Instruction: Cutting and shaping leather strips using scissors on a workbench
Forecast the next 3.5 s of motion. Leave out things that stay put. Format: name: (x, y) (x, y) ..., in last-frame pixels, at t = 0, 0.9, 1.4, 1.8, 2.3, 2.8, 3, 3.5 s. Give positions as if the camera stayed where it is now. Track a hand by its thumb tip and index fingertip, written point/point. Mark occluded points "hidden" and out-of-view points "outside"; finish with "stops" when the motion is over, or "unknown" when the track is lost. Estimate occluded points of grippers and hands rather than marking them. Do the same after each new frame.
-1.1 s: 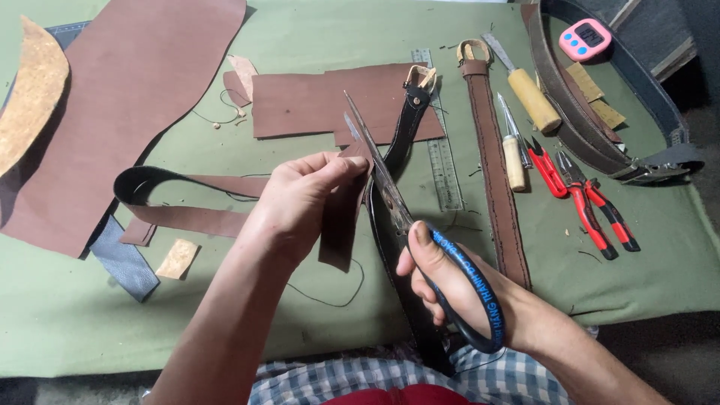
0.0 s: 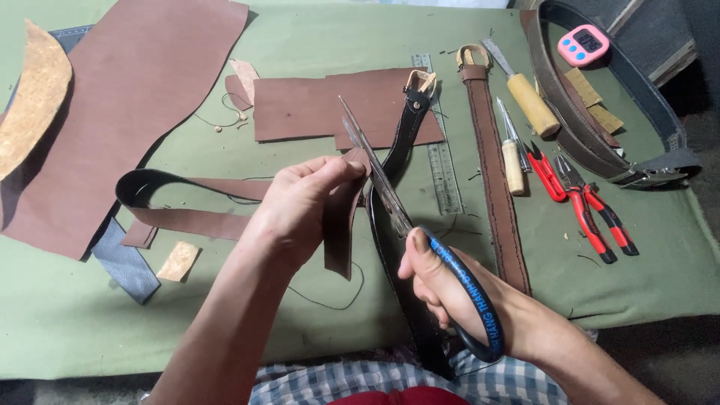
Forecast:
large scissors with black and blue handles: (409, 231) (405, 232) (406, 232) (408, 233) (422, 185) (413, 158) (412, 162) (460, 192)
short brown leather strip: (341, 215) (339, 222) (337, 224) (333, 226) (341, 208) (378, 188) (372, 188) (352, 181)
left hand: (355, 165)/(352, 181) (356, 163)/(359, 176) (352, 166)/(353, 182) (348, 167)/(350, 181) (342, 156)/(349, 158) (370, 181)/(383, 161) (365, 179)/(385, 159) (339, 171)/(357, 147)
right hand: (414, 234)/(407, 284) (407, 236)/(410, 291) (405, 235)/(420, 296) (408, 238)/(430, 300) (380, 236)/(409, 237) (365, 213)/(383, 217) (372, 210)/(397, 221) (438, 230)/(463, 230)

